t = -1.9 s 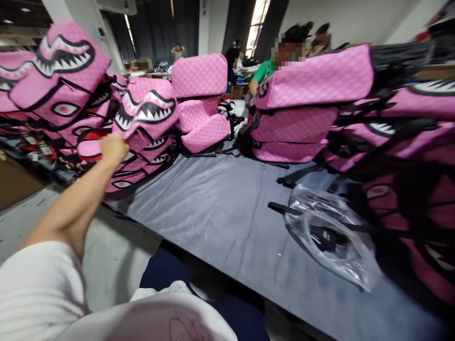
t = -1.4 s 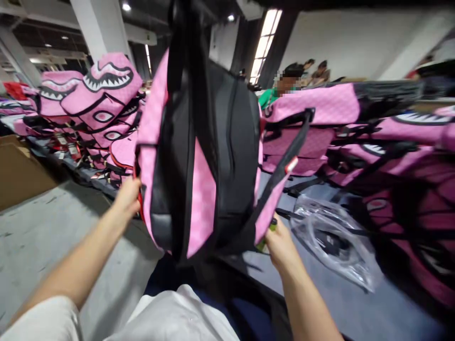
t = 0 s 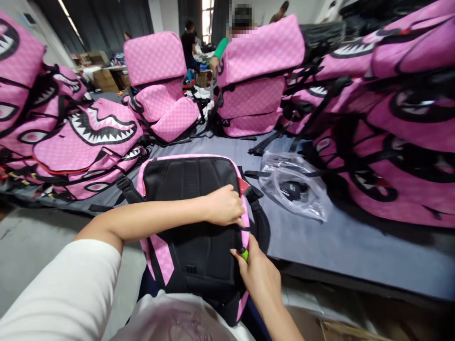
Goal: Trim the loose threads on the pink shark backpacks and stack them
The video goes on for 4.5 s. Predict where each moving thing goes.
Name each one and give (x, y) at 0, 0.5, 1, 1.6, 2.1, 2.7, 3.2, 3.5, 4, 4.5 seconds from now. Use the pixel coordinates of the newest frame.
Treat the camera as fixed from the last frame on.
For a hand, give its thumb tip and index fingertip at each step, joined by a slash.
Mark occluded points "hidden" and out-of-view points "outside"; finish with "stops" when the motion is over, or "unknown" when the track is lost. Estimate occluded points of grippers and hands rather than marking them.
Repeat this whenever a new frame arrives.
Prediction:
pink shark backpack: (196, 232) (198, 232) (197, 213) (193, 208) (191, 207) (190, 206) (190, 205) (189, 205) (185, 207) (143, 253)
green thread-trimming pen: (245, 254) (262, 257) (266, 230) (265, 230) (264, 231) (265, 227) (270, 229) (267, 232) (272, 238) (284, 266)
left hand: (244, 222)/(231, 209) (234, 220)/(227, 206) (230, 226)/(229, 209) (235, 225)/(230, 217) (234, 226)/(229, 220) (233, 223)/(229, 222) (234, 224)/(228, 223) (233, 225)/(227, 224) (230, 227)/(223, 226) (214, 252)/(196, 240)
right hand: (237, 248)/(245, 235) (246, 246)/(251, 237) (252, 222)/(254, 216) (246, 219)/(247, 223) (246, 220)/(248, 224) (246, 218)/(246, 226) (247, 219)/(248, 226) (246, 220)/(247, 227) (247, 225)/(249, 230) (230, 246)/(240, 241)

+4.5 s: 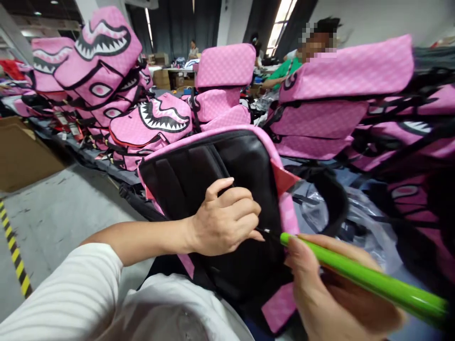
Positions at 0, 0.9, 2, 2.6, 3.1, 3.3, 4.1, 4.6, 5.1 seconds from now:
pink shark backpack: (220, 213) (237, 255) (249, 253) (242, 249) (241, 250) (240, 249) (238, 246) stops
green thread-trimming pen: (359, 275) (271, 252) (292, 250) (280, 232) (269, 226) (267, 225) (271, 230) stops
left hand: (274, 240)/(252, 227) (250, 212)/(265, 189) (256, 212)/(281, 186) (252, 206)/(271, 189) (254, 205)/(265, 186) stops
right hand: (293, 240)/(301, 242) (258, 235)/(260, 220) (275, 243)/(280, 224) (266, 226)/(262, 219) (262, 225)/(256, 219) stops

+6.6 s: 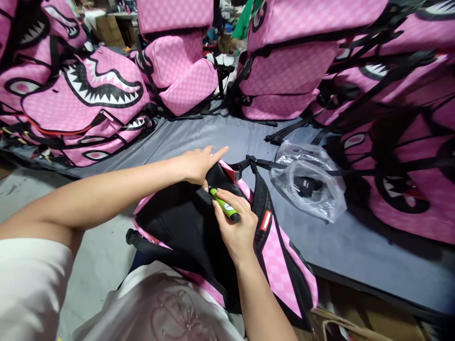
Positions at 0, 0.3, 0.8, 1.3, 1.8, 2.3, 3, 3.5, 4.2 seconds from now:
pink shark backpack: (217, 242) (218, 242) (225, 245) (228, 242) (225, 234) (223, 225) (223, 222) stops
green thread-trimming pen: (225, 205) (224, 202) (226, 211) (223, 217) (215, 201) (207, 190) stops
left hand: (203, 189)/(227, 148) (204, 190)/(226, 148) (199, 181)/(225, 156) (194, 180)/(222, 148) (193, 177)/(224, 149) (193, 175)/(218, 148) (195, 174)/(217, 152) stops
right hand: (215, 201)/(213, 194) (215, 199)/(214, 193) (217, 208)/(216, 203) (214, 215)/(212, 207) (211, 198)/(209, 191) (207, 193)/(202, 185) (208, 188)/(200, 182) stops

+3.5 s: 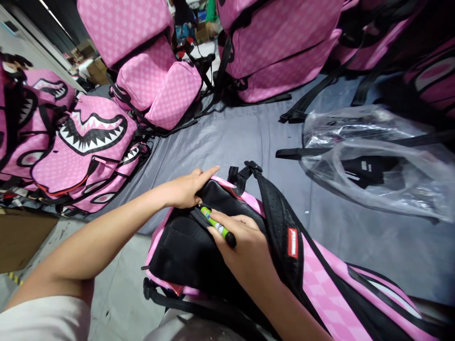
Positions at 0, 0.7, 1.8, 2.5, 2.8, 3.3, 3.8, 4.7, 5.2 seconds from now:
pink shark backpack: (249, 263) (252, 262) (249, 262) (251, 260) (250, 262) (250, 263) (248, 266) (245, 267) (235, 264)
green thread-trimming pen: (217, 224) (215, 222) (217, 223) (220, 225) (216, 222) (219, 224) (218, 223) outside (441, 207)
right hand: (216, 225)/(208, 215) (219, 225)/(204, 214) (218, 225)/(206, 215) (219, 224)/(206, 212) (216, 224)/(203, 214) (219, 225)/(207, 214) (217, 223)/(206, 212) outside (350, 182)/(348, 168)

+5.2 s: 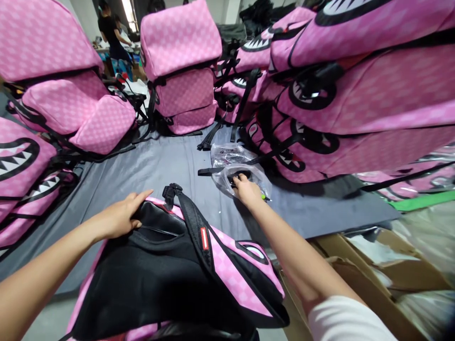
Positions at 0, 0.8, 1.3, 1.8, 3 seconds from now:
pink shark backpack: (174, 275) (174, 287) (152, 314) (159, 299) (167, 312)
green thread-trimming pen: (264, 196) (238, 222) (192, 266) (197, 228) hidden
small black card: hidden (220, 205) (159, 250) hidden hidden
left hand: (139, 222)/(152, 191) (158, 222)/(160, 200) (153, 256)/(152, 253) (120, 252)/(113, 234) (122, 253)/(120, 233)
right hand: (234, 188)/(233, 180) (232, 206)/(217, 202) (174, 250)/(169, 251) (162, 236)/(159, 243) (172, 279)/(169, 278)

